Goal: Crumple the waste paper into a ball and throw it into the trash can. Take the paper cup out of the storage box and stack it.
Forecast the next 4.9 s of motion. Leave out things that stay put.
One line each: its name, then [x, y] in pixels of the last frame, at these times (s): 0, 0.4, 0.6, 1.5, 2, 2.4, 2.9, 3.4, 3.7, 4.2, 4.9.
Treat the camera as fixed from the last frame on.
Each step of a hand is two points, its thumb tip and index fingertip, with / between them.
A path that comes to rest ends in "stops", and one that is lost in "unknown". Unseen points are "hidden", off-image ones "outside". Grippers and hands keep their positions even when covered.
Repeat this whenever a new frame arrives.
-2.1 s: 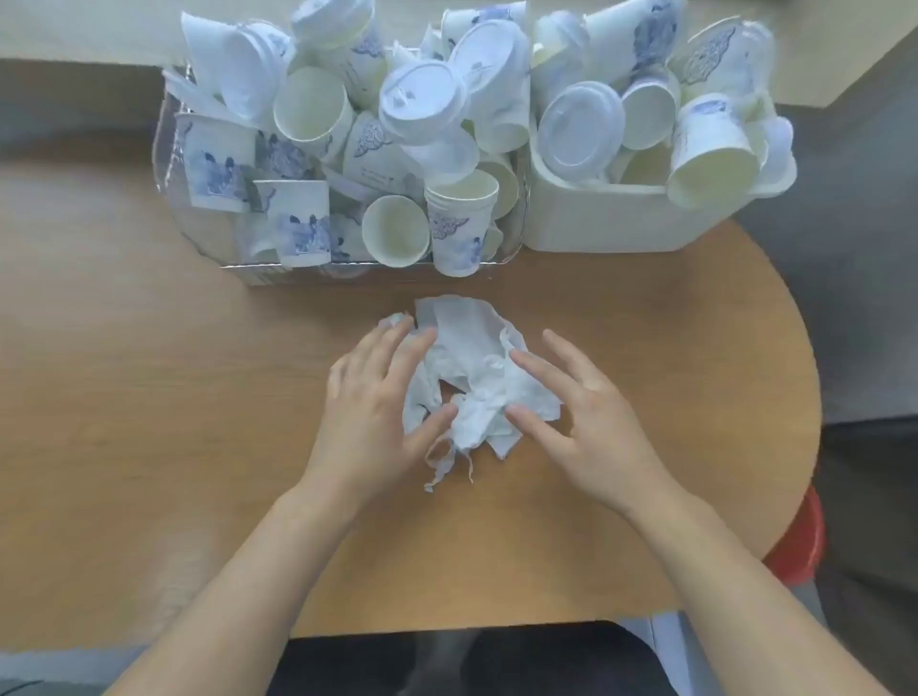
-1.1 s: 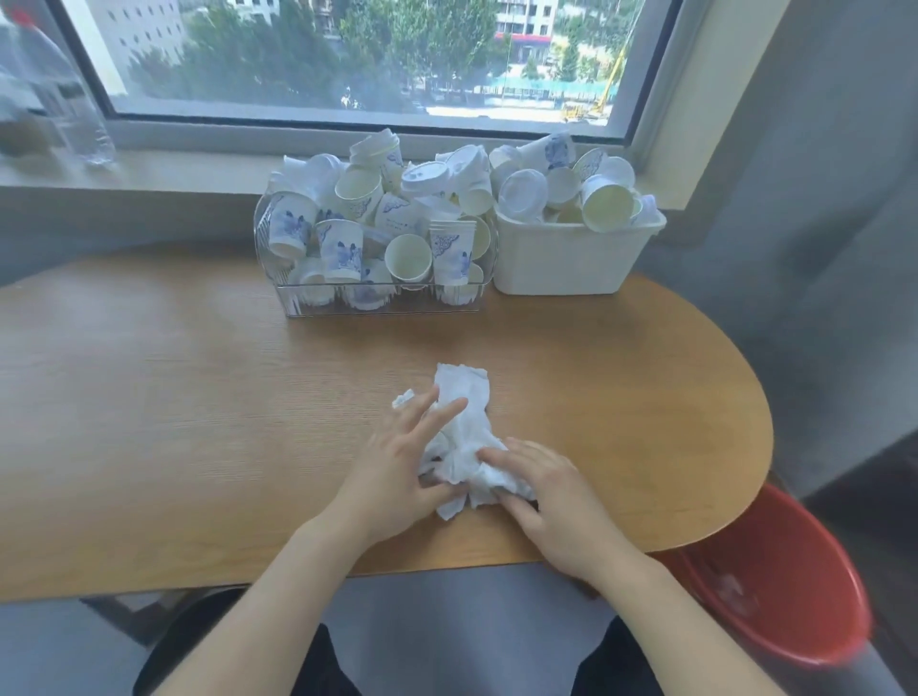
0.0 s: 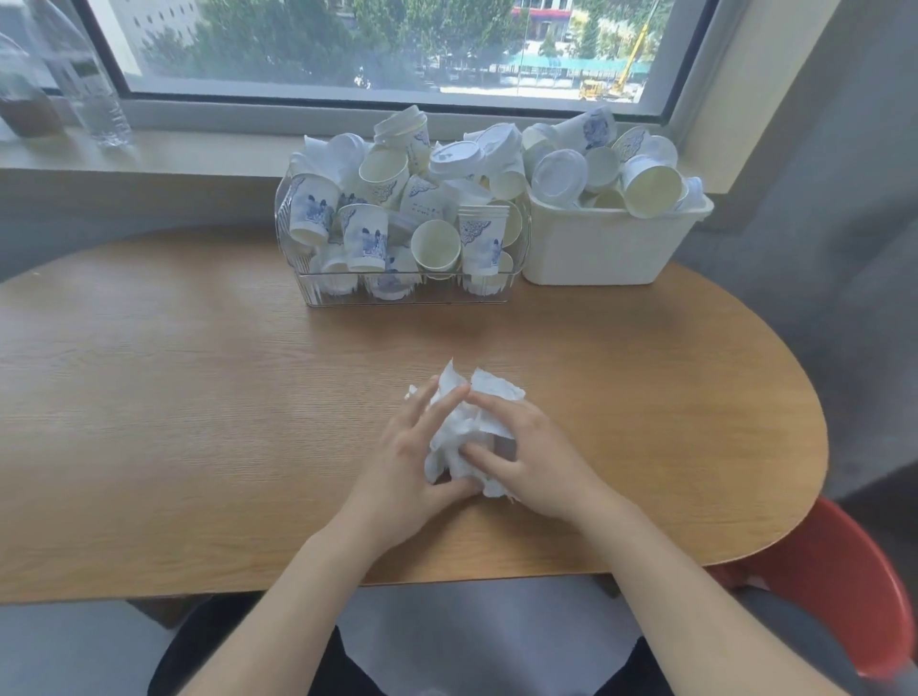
white waste paper: [470, 428] [510, 442] [557, 435] [914, 574] [881, 585] [823, 606] [781, 612] [781, 612] [781, 612] hidden hidden
left hand: [484, 481]/[469, 383] [512, 466]/[517, 404] [563, 462]/[567, 402] outside outside [857, 602]/[867, 537] [905, 602]/outside outside/[905, 433] [812, 525]/[731, 366] [528, 383]/[483, 296] [438, 318]/[414, 264]
right hand: [463, 444]/[462, 390] [520, 451]/[516, 399] [607, 440]/[597, 387] outside outside [872, 614]/[894, 571] [904, 601]/outside outside [832, 496]/[811, 405] [542, 388]/[554, 324] [472, 271]/[507, 232]

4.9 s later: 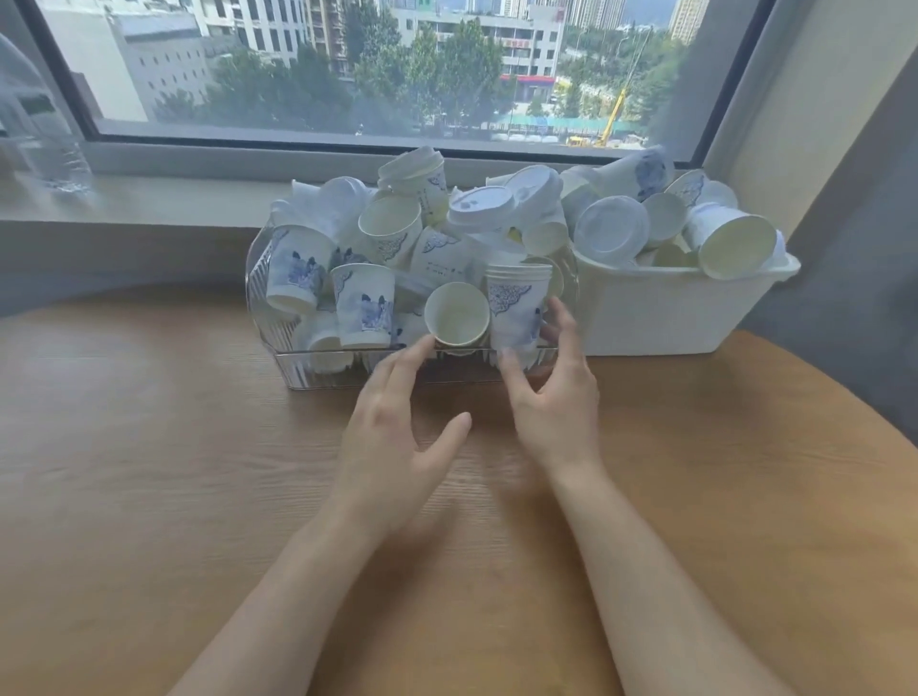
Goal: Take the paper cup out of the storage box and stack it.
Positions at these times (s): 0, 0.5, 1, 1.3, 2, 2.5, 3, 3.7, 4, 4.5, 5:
stack of blue-patterned paper cups: [516, 306] [514, 304] [427, 330] [398, 353] [394, 383] [395, 385] [389, 384] [399, 386] [404, 386] [410, 392] [374, 371]
blue-patterned paper cup: [456, 314] [456, 314] [456, 314] [456, 314] [456, 314] [456, 314] [456, 314] [491, 312] [476, 317] [426, 358] hidden
white plastic cup lid: hidden hidden hidden [434, 312] [438, 353] [445, 391] [407, 422] stops
white plastic cup lid: hidden hidden hidden [469, 316] [455, 343] [467, 374] [460, 391] [439, 412] stops
left hand: [464, 416]/[430, 341] [450, 413]/[415, 343] [429, 379]/[405, 328] [408, 365]/[396, 334] [422, 382]/[394, 352] [426, 390]/[391, 355] [434, 396]/[384, 356] [435, 404]/[391, 343] [439, 409]/[395, 346] [444, 413]/[400, 346] [414, 379]/[349, 318]
right hand: [506, 348]/[550, 297] [513, 346]/[565, 301] [444, 388]/[481, 322] [416, 412]/[442, 341] [461, 379]/[467, 347] [481, 367]/[482, 341] [475, 371]/[472, 328] [504, 346]/[529, 317] [512, 337]/[520, 323] [463, 365]/[454, 355] [446, 373]/[437, 349]

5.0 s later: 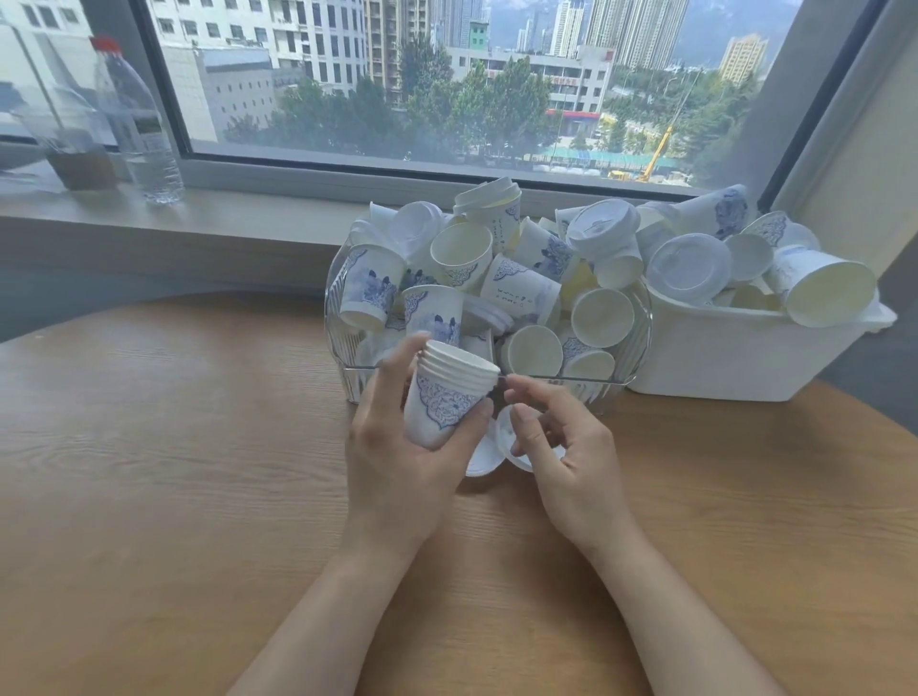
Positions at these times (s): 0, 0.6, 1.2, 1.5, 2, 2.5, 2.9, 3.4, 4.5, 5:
stack of blue-patterned paper cups: [448, 393] [422, 384] [422, 398] [445, 408] [491, 425] [496, 428] [490, 428] [467, 397] [391, 377] [401, 379]
blue-patterned paper cup: [433, 316] [431, 314] [452, 323] [496, 334] [524, 349] [537, 348] [527, 348] hidden hidden hidden
left hand: [489, 406]/[430, 339] [446, 377]/[400, 335] [436, 374]/[404, 338] [457, 385]/[430, 340] [512, 426]/[489, 355] [525, 441]/[495, 357] [515, 439]/[491, 356] [493, 405]/[446, 324] [418, 376]/[360, 321] [434, 383]/[372, 321]
right hand: [519, 401]/[508, 376] [485, 377]/[481, 337] [490, 373]/[491, 338] [520, 372]/[512, 347] [540, 369]/[521, 369] [559, 362]/[549, 340] [531, 376]/[562, 323] [522, 385]/[510, 359] [433, 286]/[457, 220] [436, 250]/[476, 189]

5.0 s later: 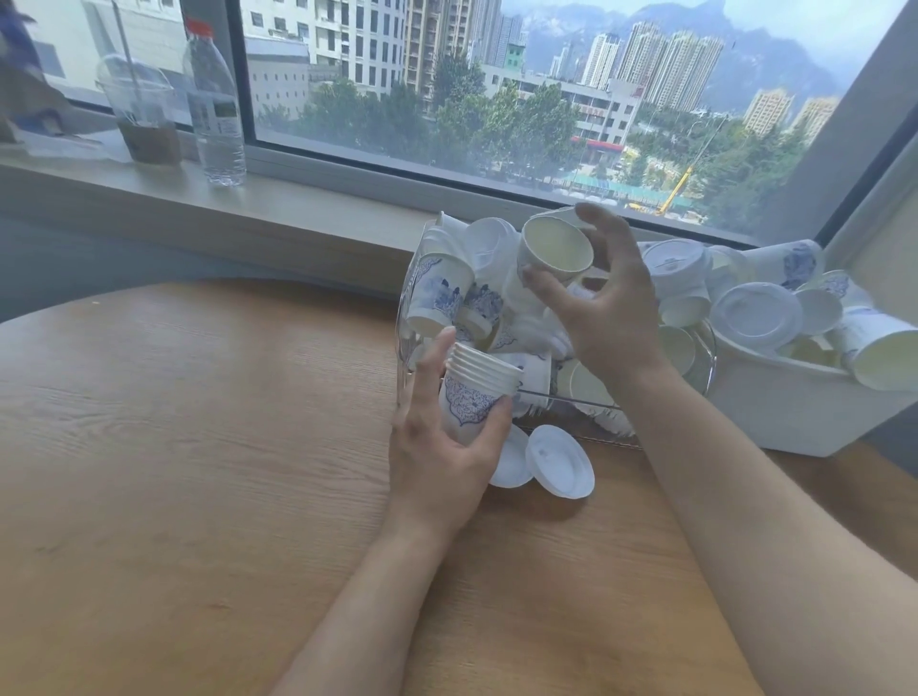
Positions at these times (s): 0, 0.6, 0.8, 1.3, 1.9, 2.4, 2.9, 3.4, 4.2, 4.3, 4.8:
stack of blue-patterned paper cups: [476, 392] [495, 400] [497, 393] [488, 397] [495, 400] [500, 402] [475, 388] [471, 389] [483, 396] [487, 397] [479, 396]
blue-patterned paper cup: [549, 261] [515, 352] [512, 359] hidden hidden hidden hidden hidden hidden hidden hidden
blue-patterned paper cup: [588, 314] [588, 314] [588, 314] [584, 321] [574, 300] [513, 331] hidden hidden hidden hidden hidden
blue-patterned paper cup: [582, 385] [582, 385] [582, 385] [582, 385] [582, 385] [579, 384] [576, 384] [572, 384] [511, 338] [504, 345] hidden
left hand: [509, 400]/[453, 330] [527, 411]/[473, 333] [529, 411]/[477, 334] [521, 409]/[475, 345] [524, 418]/[473, 343] [529, 420]/[476, 334] [510, 399]/[455, 330] [506, 407]/[454, 335] [517, 414]/[458, 337] stops
right hand: [526, 269]/[570, 215] [502, 359]/[515, 320] [502, 367]/[507, 340] [578, 343]/[591, 295] [570, 327]/[614, 265] [528, 352]/[548, 297] [534, 371]/[524, 344] [543, 371]/[534, 361] [553, 330]/[545, 319] [543, 339]/[535, 332] [532, 378]/[517, 360]

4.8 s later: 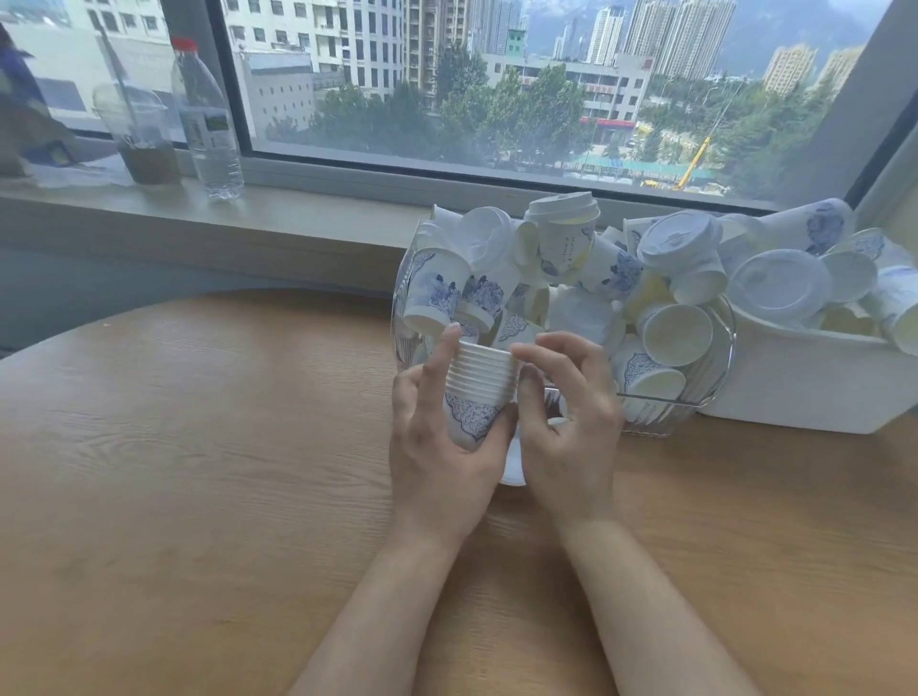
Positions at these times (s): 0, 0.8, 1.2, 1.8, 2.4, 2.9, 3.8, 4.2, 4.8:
stack of blue-patterned paper cups: [478, 393] [342, 353] [353, 345] [365, 331] stops
blue-patterned paper cup: [436, 291] [436, 291] [436, 291] [436, 291] [436, 291] [431, 324] [419, 387] [404, 382] [410, 383]
left hand: [515, 414]/[458, 332] [374, 368]/[294, 302] [378, 356]/[310, 296] [385, 350]/[317, 288] [424, 399]/[388, 331] [425, 389]/[392, 333] [448, 385]/[389, 322] [425, 380]/[387, 329] [430, 381]/[389, 325]
right hand: [533, 371]/[516, 353] [515, 387]/[508, 378] [513, 391]/[502, 381] [512, 390]/[504, 378] [435, 305]/[465, 261] [444, 281]/[451, 279] [445, 352]/[441, 351] [473, 318]/[501, 273] [485, 289]/[507, 242]

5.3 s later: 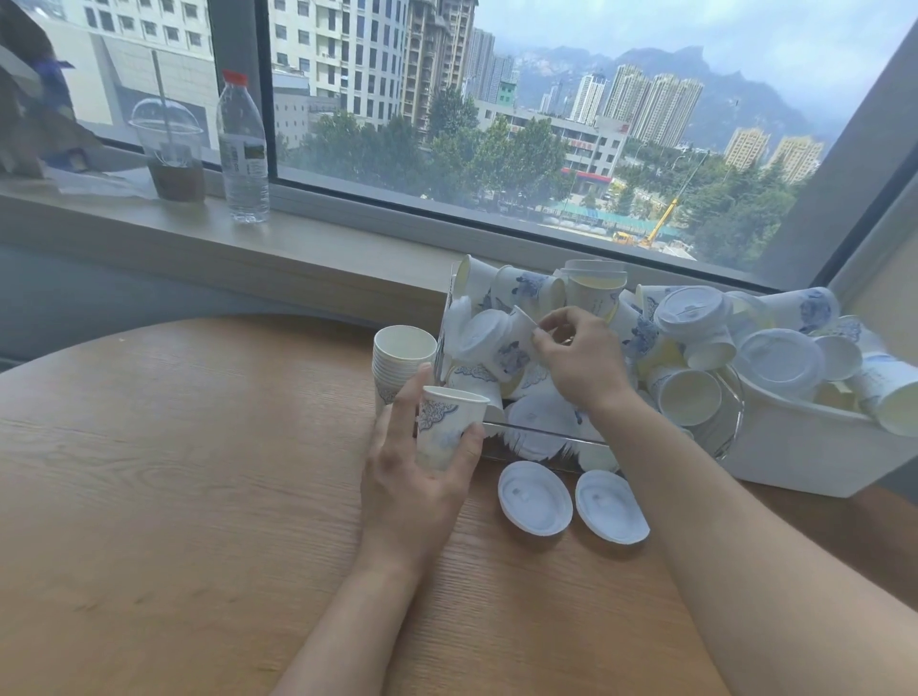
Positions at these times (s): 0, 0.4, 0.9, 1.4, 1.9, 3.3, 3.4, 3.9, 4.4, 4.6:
blue-patterned paper cup: [449, 425] [461, 429] [474, 437] [472, 440] [484, 440] [487, 446] [487, 447] [479, 438] [473, 433] [473, 434]
blue-patterned paper cup: [512, 344] [544, 336] [505, 389] [495, 412] hidden hidden hidden hidden hidden hidden
blue-patterned paper cup: hidden hidden [652, 383] [652, 383] [652, 383] [528, 389] [527, 391] [498, 407] hidden hidden
white plastic cup lid: hidden hidden hidden [552, 392] [552, 392] [552, 392] [552, 392] [552, 392] [552, 396] [584, 383]
left hand: [480, 427]/[430, 368] [492, 438]/[443, 386] [506, 452]/[462, 389] [505, 457]/[470, 386] [511, 462]/[479, 392] [514, 457]/[475, 383] [513, 454]/[472, 379] [505, 454]/[467, 383] [500, 448]/[457, 377] [500, 449]/[457, 379]
right hand: [536, 327]/[539, 327] [578, 321]/[582, 325] [534, 387]/[533, 390] [518, 426]/[515, 424] [599, 400]/[609, 343] [552, 350]/[523, 341] [552, 356]/[518, 345] [513, 390]/[520, 344] [557, 396]/[559, 363] [604, 365]/[601, 349]

